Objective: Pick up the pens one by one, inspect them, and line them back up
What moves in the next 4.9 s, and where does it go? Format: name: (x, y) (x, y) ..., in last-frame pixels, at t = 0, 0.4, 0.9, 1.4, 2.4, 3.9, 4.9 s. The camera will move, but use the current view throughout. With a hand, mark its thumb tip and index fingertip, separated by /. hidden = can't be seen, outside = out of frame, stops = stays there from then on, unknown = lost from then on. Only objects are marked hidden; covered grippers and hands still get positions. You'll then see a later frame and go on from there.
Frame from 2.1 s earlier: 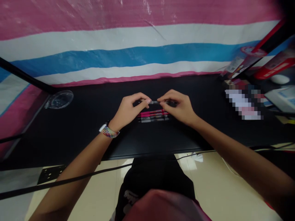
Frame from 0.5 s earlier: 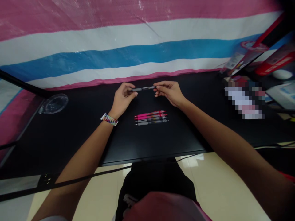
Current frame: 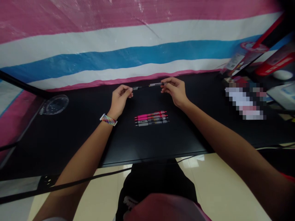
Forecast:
gray pen: (151, 85) (152, 85) (145, 90) (145, 90) (147, 88) (150, 87) (150, 111)
left hand: (133, 87)/(131, 92) (134, 88)/(132, 90) (140, 92)/(136, 85) (138, 90)/(134, 82) (139, 90)/(138, 90) (140, 92)/(137, 92) (148, 111)/(145, 111)
right hand: (161, 82)/(162, 82) (163, 82)/(164, 81) (156, 89)/(156, 87) (155, 89)/(156, 87) (162, 84)/(156, 83) (161, 79)/(155, 83) (159, 109)/(159, 110)

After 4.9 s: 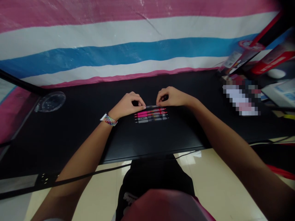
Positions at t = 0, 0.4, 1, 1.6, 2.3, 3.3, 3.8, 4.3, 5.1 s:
gray pen: (152, 120) (152, 120) (152, 120) (145, 122) (148, 107) (146, 91) (148, 92) (148, 90) (147, 88)
left hand: (147, 109)/(145, 109) (146, 106)/(147, 106) (144, 104)/(147, 107) (145, 108)/(146, 109) (146, 96)/(145, 105) (140, 94)/(140, 96) (141, 96)/(143, 95) (138, 89)/(138, 95) (131, 83)/(131, 97)
right hand: (159, 107)/(158, 107) (158, 107)/(158, 108) (157, 106)/(157, 107) (152, 122)/(153, 124) (151, 109)/(147, 109) (156, 91)/(154, 88) (155, 90)/(156, 88) (155, 89)/(156, 87) (157, 86)/(157, 84)

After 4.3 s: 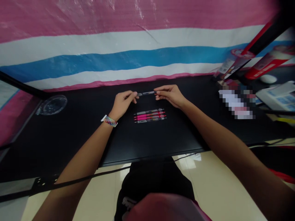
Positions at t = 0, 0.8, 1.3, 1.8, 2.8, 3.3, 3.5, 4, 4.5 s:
gray pen: (147, 93) (146, 91) (148, 89) (146, 93) (148, 92) (149, 90) (149, 90) (150, 88) (150, 87)
left hand: (138, 92)/(137, 98) (131, 86)/(131, 100) (129, 85)/(128, 99) (135, 89)/(132, 103) (138, 91)/(136, 99) (139, 94)/(138, 93) stops
right hand: (154, 93)/(155, 90) (156, 90)/(156, 88) (161, 86)/(161, 85) (156, 92)/(155, 89) (155, 91)/(155, 88) (161, 84)/(153, 86) (161, 85)/(153, 86) (160, 82)/(154, 85) (161, 80)/(153, 84)

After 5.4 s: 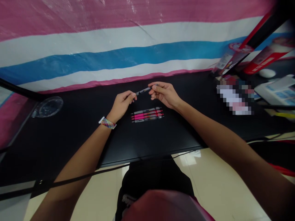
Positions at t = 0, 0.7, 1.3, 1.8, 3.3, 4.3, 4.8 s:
gray pen: (146, 90) (146, 89) (147, 90) (146, 100) (146, 108) stops
gray pen: (147, 119) (147, 119) (147, 119) (147, 119) (147, 119) (143, 122) (145, 107)
left hand: (138, 93)/(137, 101) (138, 94)/(138, 96) (139, 96)/(138, 97) (141, 102)/(141, 103) (141, 106)/(141, 108) (141, 105)/(141, 108) (143, 101)/(139, 107)
right hand: (152, 87)/(149, 87) (156, 81)/(150, 83) (150, 85)/(149, 88) (152, 100)/(150, 98) (152, 106)/(152, 108) (145, 125)/(141, 124) (146, 110)/(142, 108)

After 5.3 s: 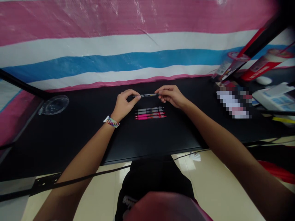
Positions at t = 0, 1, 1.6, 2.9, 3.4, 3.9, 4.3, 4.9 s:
left hand: (140, 96)/(139, 98) (139, 94)/(138, 95) (137, 92)/(136, 95) (134, 89)/(131, 102) (140, 97)/(134, 84) (137, 95)/(134, 91) (137, 93)/(137, 91) (139, 93)/(138, 91)
right hand: (157, 92)/(156, 93) (156, 91)/(156, 90) (157, 90)/(157, 89) (156, 93)/(157, 90) (156, 91)/(157, 89) (156, 92)/(157, 90) (162, 86)/(154, 87) (162, 86)/(156, 86)

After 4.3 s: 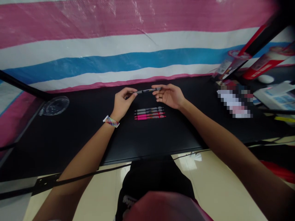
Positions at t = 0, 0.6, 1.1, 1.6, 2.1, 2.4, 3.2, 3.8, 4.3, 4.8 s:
gray pen: (147, 91) (149, 90) (150, 89) (150, 90) (150, 101) (150, 106) stops
pink pen: (150, 117) (150, 117) (150, 117) (150, 117) (150, 117) (150, 117) (147, 118) (147, 120) (148, 97) (147, 95)
left hand: (137, 94)/(137, 92) (138, 94)/(137, 91) (139, 94)/(137, 92) (139, 93)/(137, 92) (145, 104)/(144, 104) (144, 107)/(144, 107) (142, 104)/(143, 106) (142, 100)/(144, 105) (141, 97)/(140, 100) (139, 95)/(135, 103)
right hand: (161, 86)/(153, 88) (161, 87)/(155, 87) (161, 84)/(156, 86) (161, 82)/(155, 86) (157, 102)/(158, 100) (158, 105)/(157, 105) (150, 114)/(152, 115) (150, 121)/(148, 122) (153, 93)/(152, 94) (153, 93)/(155, 92)

